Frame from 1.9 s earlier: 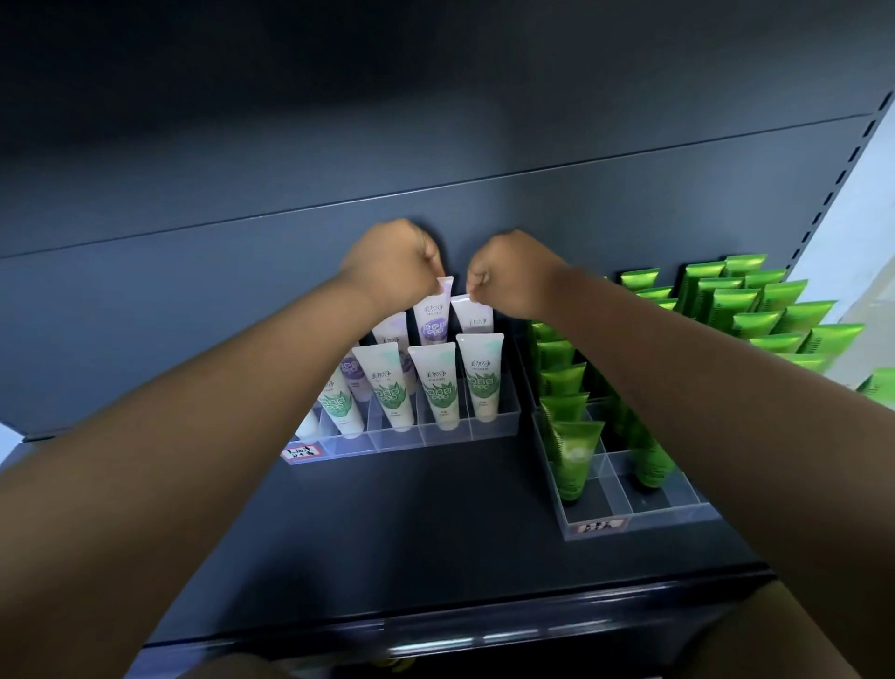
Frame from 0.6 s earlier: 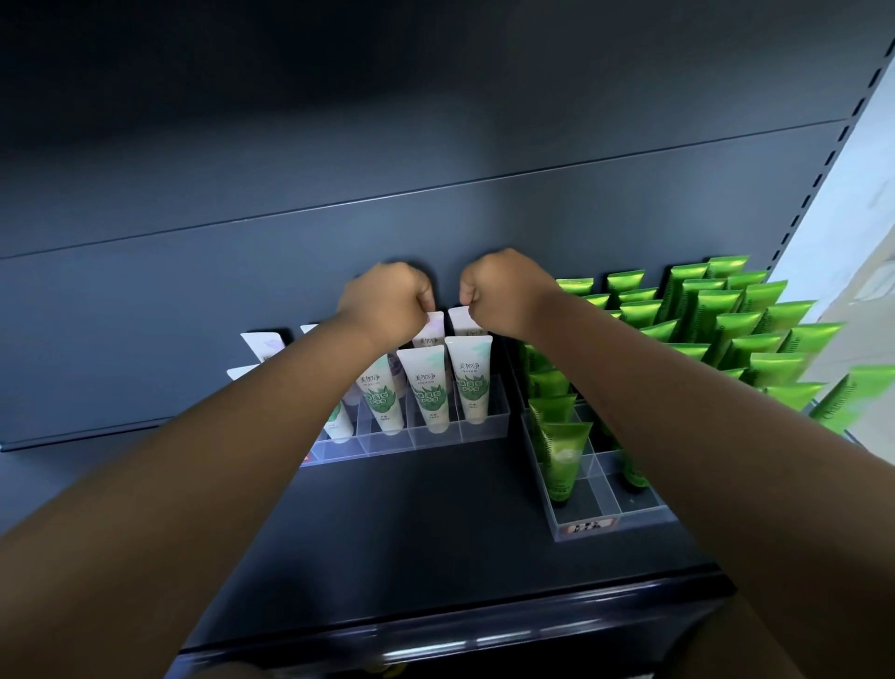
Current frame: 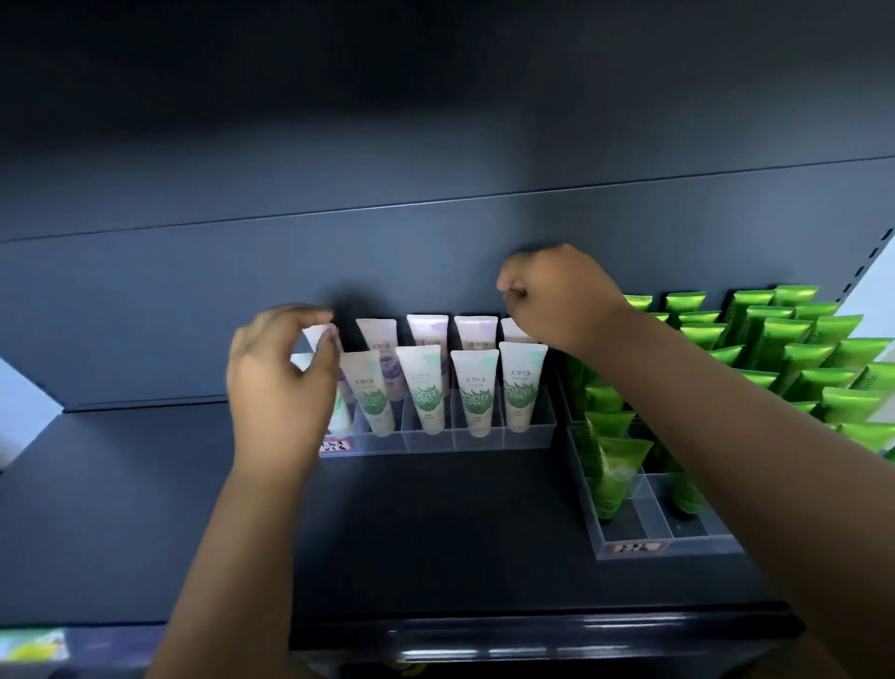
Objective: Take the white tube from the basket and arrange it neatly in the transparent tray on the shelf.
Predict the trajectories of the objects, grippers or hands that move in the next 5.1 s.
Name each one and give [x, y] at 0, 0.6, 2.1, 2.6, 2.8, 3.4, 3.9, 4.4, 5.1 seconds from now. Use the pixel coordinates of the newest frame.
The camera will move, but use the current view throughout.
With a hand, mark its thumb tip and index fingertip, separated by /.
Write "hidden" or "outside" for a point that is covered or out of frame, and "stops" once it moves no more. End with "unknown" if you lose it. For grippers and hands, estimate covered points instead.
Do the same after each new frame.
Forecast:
white tube with purple print: [380, 340] [380, 340] [380, 340] [380, 340] [380, 340] [364, 336] [354, 335] stops
white tube with green leaf print: [333, 402] [271, 386] [281, 389] [265, 392] hidden hidden hidden hidden [302, 386]
left hand: [322, 338]/[328, 320] [304, 378]/[294, 355] [291, 381]/[293, 353] [289, 351]/[291, 330] [325, 355]/[328, 338] [330, 368]/[347, 347] [323, 369]/[346, 351] [318, 359]/[332, 346] [397, 360]/[400, 343]
right hand: [522, 294]/[507, 292] [330, 310]/[311, 299] [340, 325]/[332, 327] [357, 314]/[354, 313] [391, 312]/[385, 313] [382, 326]/[376, 323] [386, 324]/[385, 323] [382, 322]/[383, 315] [436, 320]/[427, 317]

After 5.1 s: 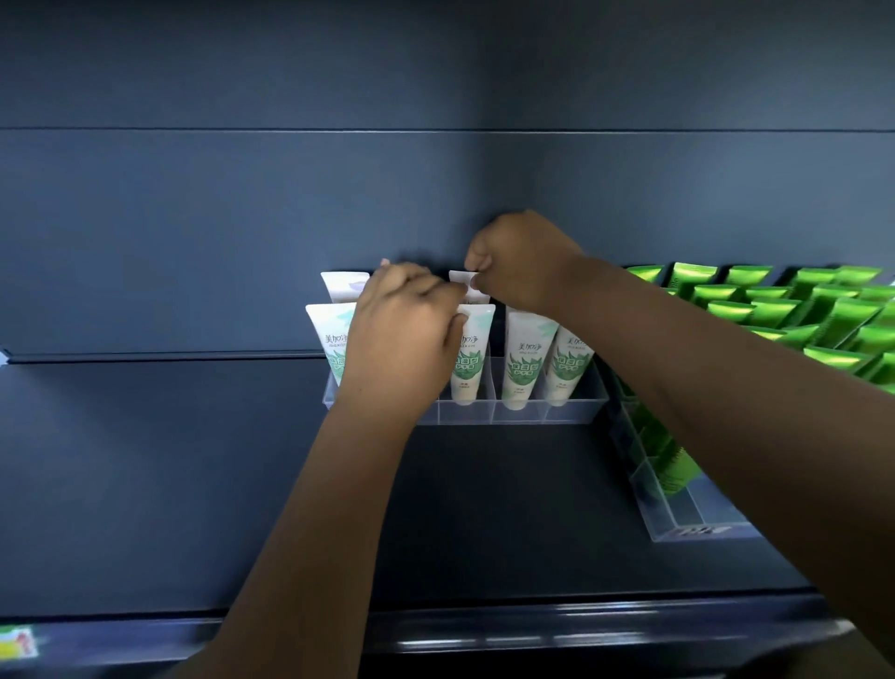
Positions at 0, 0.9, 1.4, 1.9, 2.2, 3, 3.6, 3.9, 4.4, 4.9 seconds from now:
white tube with purple print: [528, 292] [528, 292] [528, 292] [528, 292] [528, 292] [523, 293] [516, 289] [510, 286] [523, 289] [523, 289]
left hand: [451, 318]/[450, 300] [417, 317]/[449, 300] [423, 319]/[447, 300] [424, 319]/[437, 306] [486, 305]/[478, 297] [487, 328]/[494, 313] [489, 326]/[494, 309] [491, 325]/[494, 312] [532, 310]/[524, 305] [581, 322]/[583, 292]
right hand: [485, 277]/[473, 274] [482, 273]/[470, 272] [475, 274]/[465, 271] [505, 260]/[509, 270] [535, 266]/[524, 271] [542, 278]/[523, 279] [534, 275]/[522, 274] [526, 279]/[513, 279] [567, 257]/[563, 270] [595, 282]/[586, 295]

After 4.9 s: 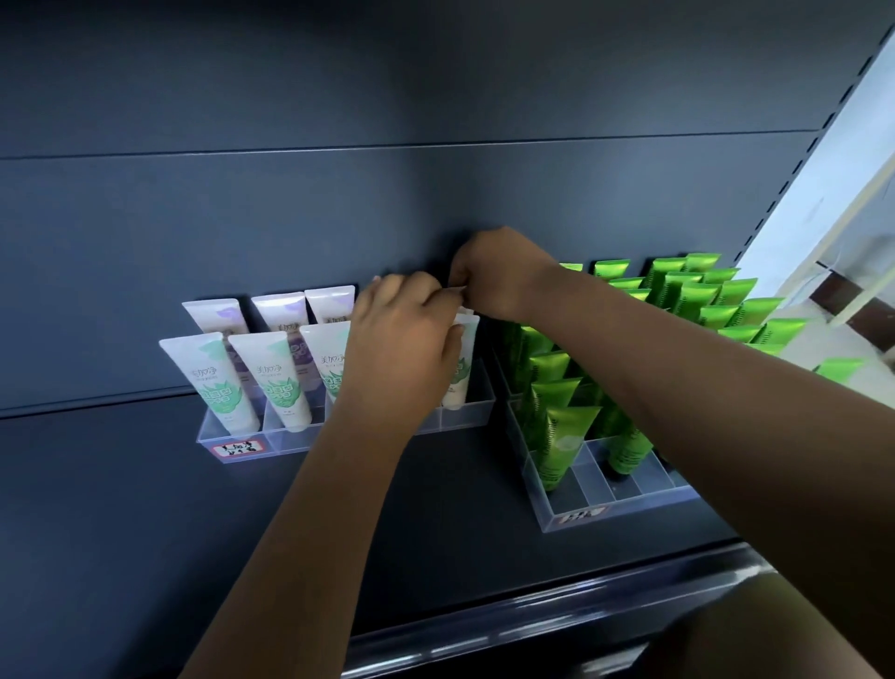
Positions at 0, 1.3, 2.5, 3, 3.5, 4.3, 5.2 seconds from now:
left hand: [449, 329]/[451, 299] [437, 343]/[438, 319] [586, 403]/[536, 371] [511, 367]/[516, 363] [532, 355]/[543, 351] [518, 366]/[525, 358] [527, 380]/[532, 370]
right hand: [468, 288]/[463, 300] [449, 289]/[468, 298] [611, 370]/[592, 339] [637, 329]/[622, 319] [585, 347]/[572, 344] [572, 341]/[562, 351] [583, 372]/[575, 378]

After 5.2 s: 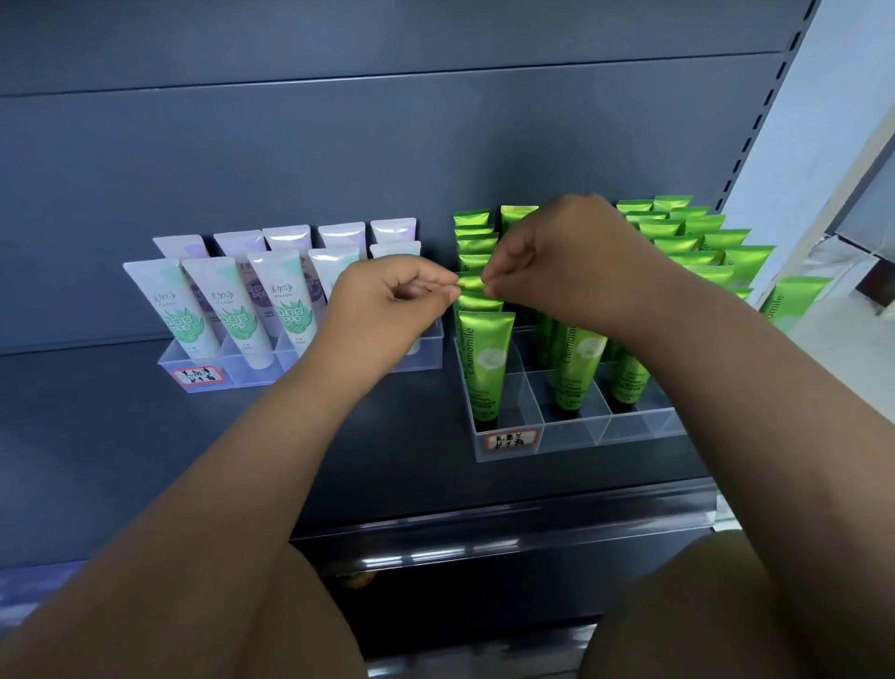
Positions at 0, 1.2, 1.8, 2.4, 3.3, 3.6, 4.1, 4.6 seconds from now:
left hand: [448, 292]/[454, 283] [443, 301]/[444, 305] [433, 303]/[438, 305] [444, 223]/[451, 219] [456, 257]/[463, 257] [464, 246]/[464, 248] [460, 218]/[467, 209] [459, 239]/[460, 237]
right hand: [494, 275]/[488, 283] [496, 280]/[481, 285] [497, 275]/[486, 284] [489, 210]/[488, 216] [484, 252]/[479, 249] [506, 204]/[506, 217] [496, 215]/[487, 229] [477, 226]/[466, 233]

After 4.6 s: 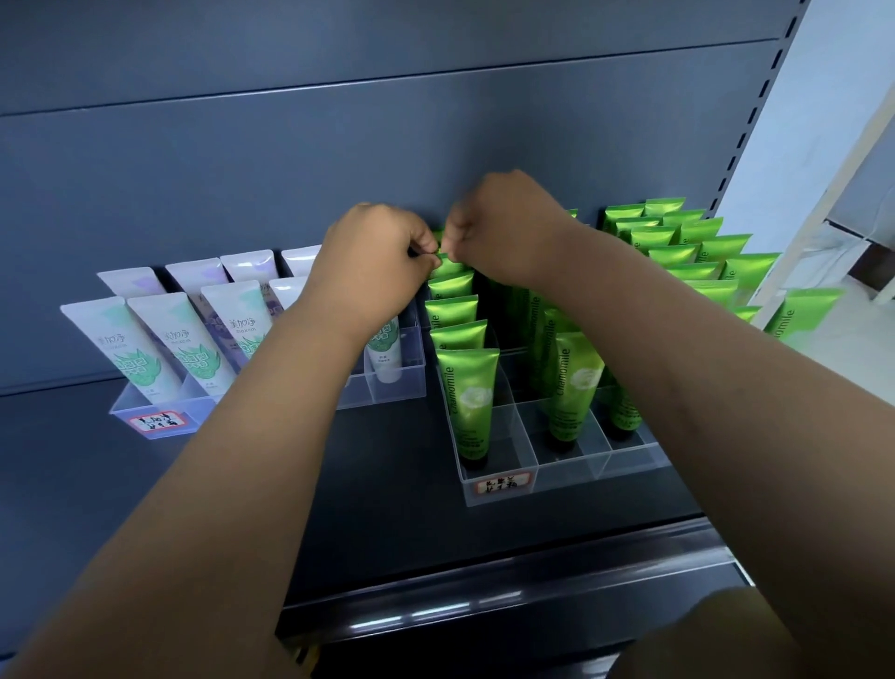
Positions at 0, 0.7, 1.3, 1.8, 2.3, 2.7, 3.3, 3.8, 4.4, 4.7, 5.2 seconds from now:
left hand: [435, 260]/[437, 257] [428, 261]/[431, 261] [420, 256]/[431, 261] [416, 254]/[431, 257] [424, 212]/[434, 214] [434, 238]/[444, 230] [421, 240]/[441, 245] [420, 239]/[439, 243] [419, 227]/[438, 223] [427, 233]/[439, 234] [421, 232]/[438, 240]
right hand: [454, 244]/[443, 251] [459, 249]/[443, 253] [463, 246]/[445, 252] [454, 248]/[443, 255] [459, 195]/[457, 194] [466, 231]/[453, 230] [458, 243]/[445, 239] [460, 242]/[445, 238] [466, 201]/[452, 207] [469, 210]/[458, 208] [454, 205]/[456, 198]

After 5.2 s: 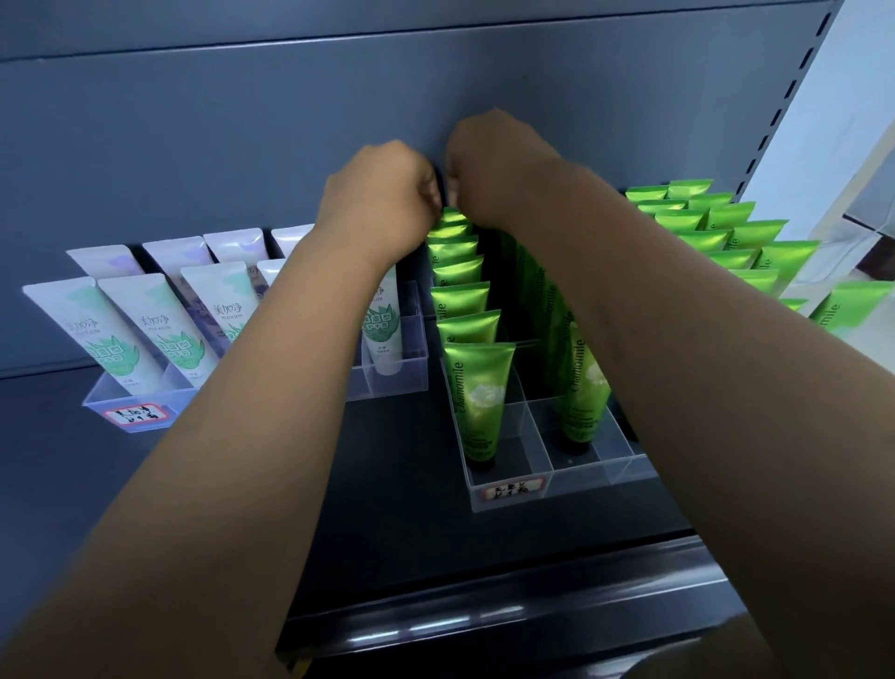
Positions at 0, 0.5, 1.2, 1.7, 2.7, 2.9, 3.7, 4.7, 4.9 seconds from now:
left hand: [424, 211]/[443, 220] [410, 208]/[427, 206] [403, 207]/[430, 212] [405, 203]/[422, 209] [552, 342]/[523, 303] [597, 346]/[572, 320] [566, 338]/[585, 328] [568, 282]/[566, 274] [571, 297]/[585, 286]
right hand: [461, 182]/[463, 175] [451, 185]/[447, 185] [469, 182]/[458, 194] [465, 182]/[465, 185] [626, 302]/[605, 295] [653, 309]/[617, 299] [660, 311]/[638, 327] [676, 266]/[650, 273] [648, 263]/[633, 273]

